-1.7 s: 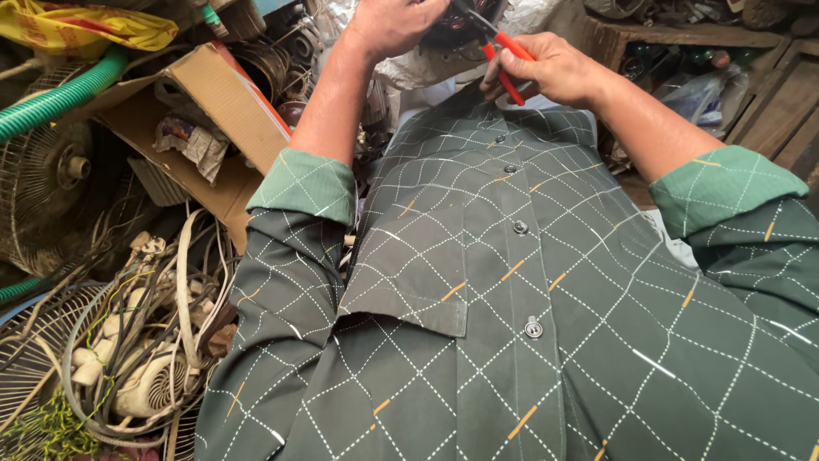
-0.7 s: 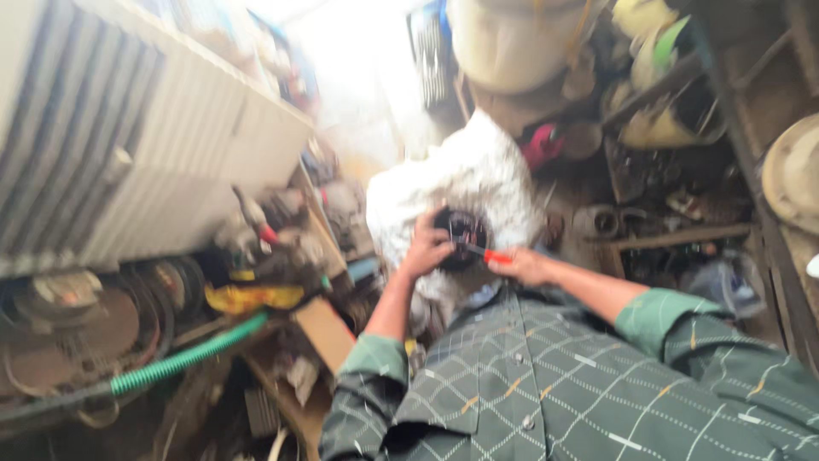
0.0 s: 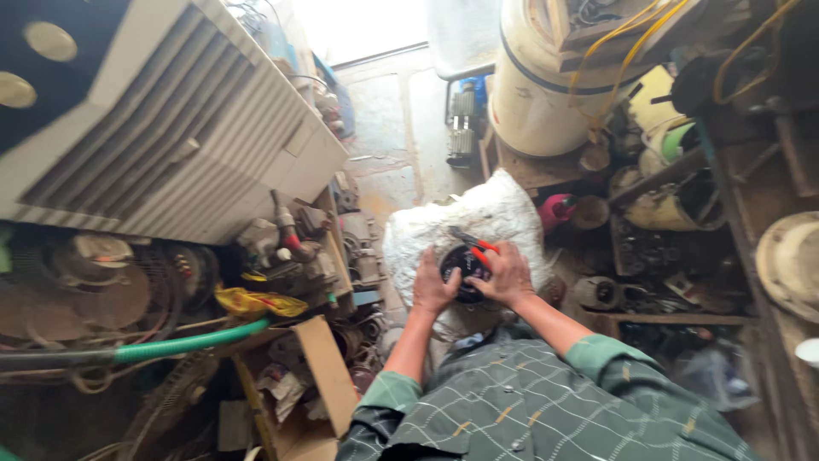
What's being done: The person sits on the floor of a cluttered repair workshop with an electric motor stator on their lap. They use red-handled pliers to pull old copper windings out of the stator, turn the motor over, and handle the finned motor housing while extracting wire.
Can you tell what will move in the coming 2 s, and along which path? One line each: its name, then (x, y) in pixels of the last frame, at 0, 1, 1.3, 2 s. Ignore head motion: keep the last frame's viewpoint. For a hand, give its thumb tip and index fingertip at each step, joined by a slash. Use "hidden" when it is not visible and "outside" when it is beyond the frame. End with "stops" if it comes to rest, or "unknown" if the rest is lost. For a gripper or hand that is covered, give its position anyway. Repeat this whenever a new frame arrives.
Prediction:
finned motor stator housing: (465, 273) (473, 278) (473, 278) (479, 292)
red-handled cutting pliers: (476, 247) (565, 270) (572, 288) (570, 296)
left hand: (460, 269)/(436, 244) (435, 272)/(422, 263) (418, 288)/(411, 282) (462, 299)/(461, 292)
right hand: (470, 280)/(484, 254) (558, 293)/(555, 282) (564, 327)/(568, 318) (562, 335)/(562, 322)

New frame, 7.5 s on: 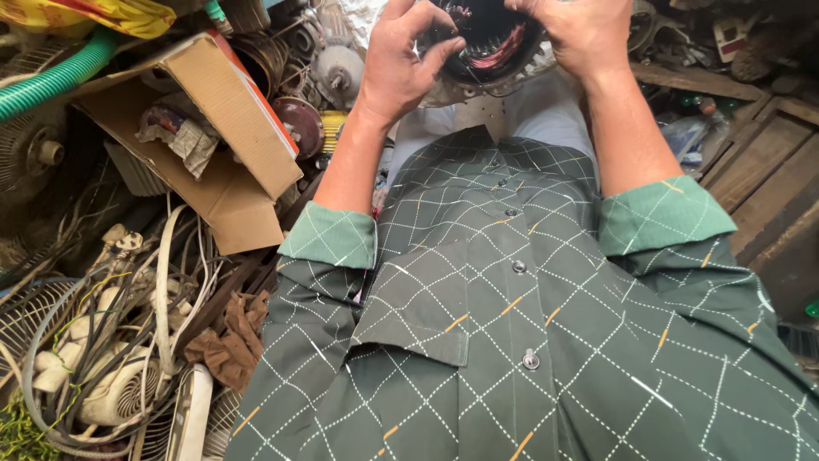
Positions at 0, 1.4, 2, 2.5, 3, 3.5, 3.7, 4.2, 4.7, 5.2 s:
finned motor stator housing: (486, 38) outside outside outside outside outside (468, 0) outside outside outside
black smartphone: hidden hidden hidden hidden hidden (733, 233) (755, 255) (711, 267) (660, 244) (659, 244)
left hand: (459, 43)/(446, 25) outside outside (482, 23)/outside outside outside outside outside outside outside
right hand: (519, 2)/outside (768, 243)/(755, 255) (754, 218)/(747, 226) (732, 225)/(729, 228) (706, 225)/(706, 222) (766, 239)/(767, 207) (772, 300)/(807, 260) (729, 313)/(745, 249) (659, 272)/(690, 231) (654, 266)/(687, 235)

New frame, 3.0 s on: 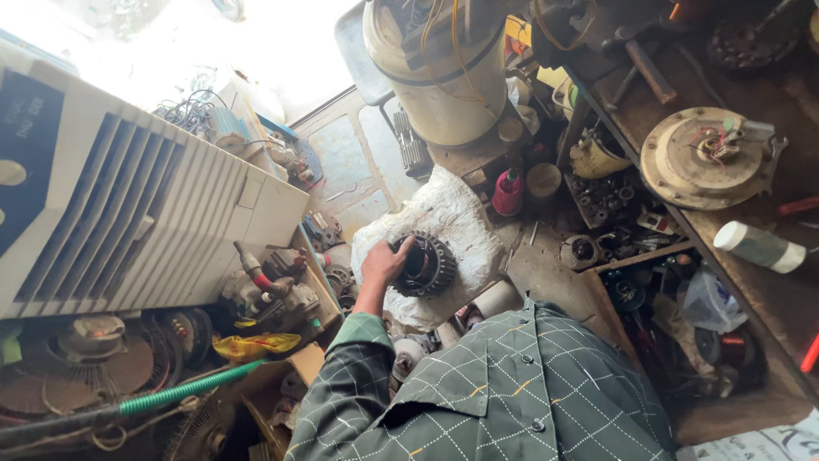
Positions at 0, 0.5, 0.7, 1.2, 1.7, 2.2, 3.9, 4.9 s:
finned motor stator housing: (421, 264) (424, 265) (427, 272) (404, 271) (391, 273) (386, 275) (384, 265) (394, 286)
black smartphone: hidden (737, 313) (720, 306) (665, 325) (622, 334) (624, 336) hidden hidden
left hand: (415, 238)/(394, 254) (433, 241)/(403, 254) (431, 245)/(398, 257) (412, 250)/(373, 258) (398, 252)/(357, 258) (391, 252)/(352, 259) (332, 257)/(345, 247) (344, 249)/(366, 266)
right hand: (748, 331)/(762, 332) (754, 299)/(738, 281) (786, 333)/(764, 286) (729, 357)/(676, 300) (636, 354)/(644, 316) (635, 355)/(644, 319) (680, 279)/(676, 277) (441, 244)/(443, 264)

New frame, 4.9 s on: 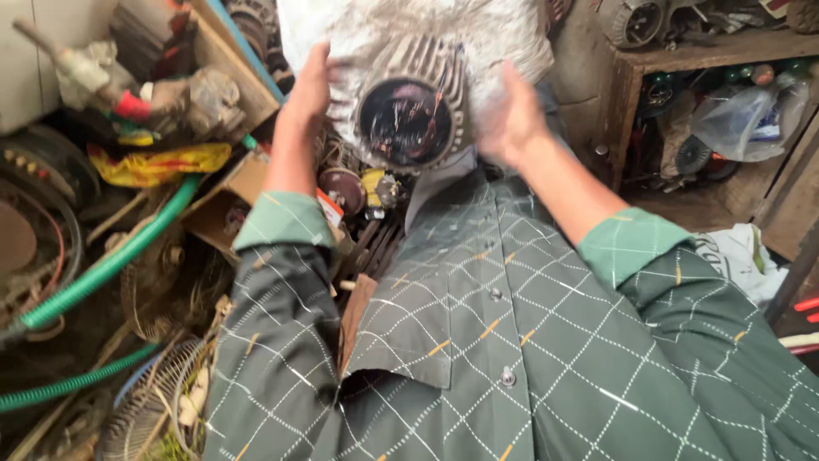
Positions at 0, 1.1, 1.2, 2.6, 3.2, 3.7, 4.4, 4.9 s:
finned motor stator housing: (409, 109) (389, 186) (389, 197) (447, 124) (465, 126) (456, 118) (459, 110) (419, 95)
left hand: (321, 40)/(357, 61) (349, 167)/(354, 137) (351, 179)/(353, 147) (393, 114)/(409, 69) (406, 151)/(404, 69) (472, 187)/(387, 117) (474, 171)/(392, 108) (430, 144)/(398, 98)
right hand: (507, 55)/(493, 79) (445, 164)/(406, 165) (445, 180)/(411, 182) (511, 148)/(492, 102) (479, 195)/(523, 92) (491, 161)/(481, 82) (472, 144)/(512, 66) (773, 272)/(794, 285)

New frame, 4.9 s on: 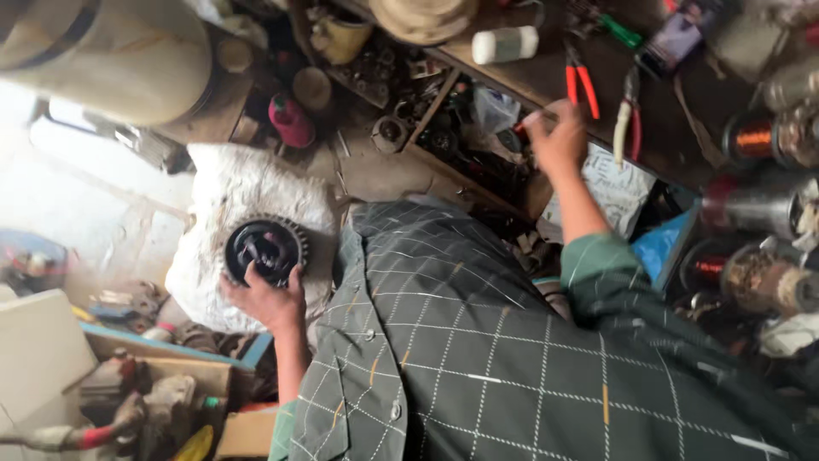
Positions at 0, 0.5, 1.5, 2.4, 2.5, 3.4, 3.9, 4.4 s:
finned motor stator housing: (266, 251) (261, 231) (281, 235) (286, 241) (285, 245) (290, 243) stops
pliers with one white and one red handle: (628, 113) (540, 135) (314, 192) (314, 214) (313, 215) (313, 246) stops
left hand: (300, 268)/(251, 262) (297, 228)/(247, 236) (223, 230)/(228, 245) (237, 238)/(244, 250) (237, 240)/(242, 251) (244, 245)/(250, 254) unknown

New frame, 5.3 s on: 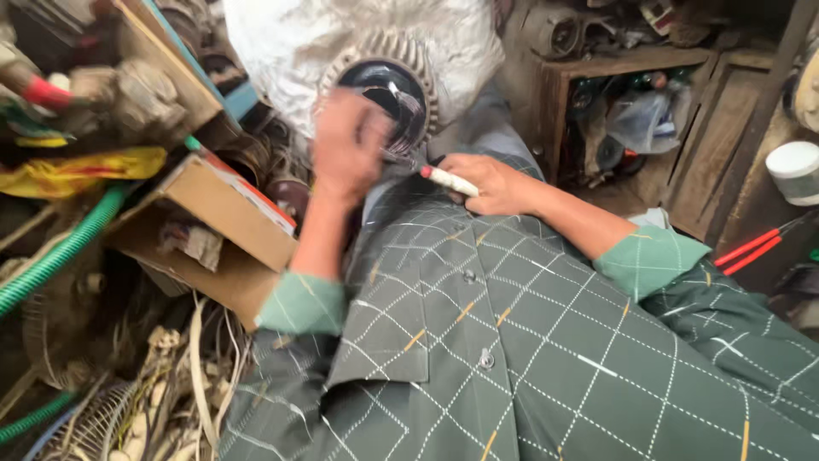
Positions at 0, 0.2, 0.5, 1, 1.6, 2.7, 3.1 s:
pliers with one white and one red handle: (438, 175) (431, 179) (438, 215) (404, 194) (377, 320) stops
bundle of old copper winding wire: hidden hidden (402, 111) (342, 118) (237, 130) (102, 171) (232, 202)
left hand: (384, 114)/(377, 117) (414, 119)/(405, 120) (413, 120)/(412, 128) (209, 84)/(231, 89) (240, 182)/(265, 182) (87, 208)/(144, 208) (215, 265)/(204, 266)
right hand: (469, 199)/(444, 182) (467, 197)/(442, 176) (480, 201)/(440, 177) (454, 164)/(429, 116) (363, 146)/(334, 104) (210, 73)/(133, 19) (277, 121)/(328, 140)

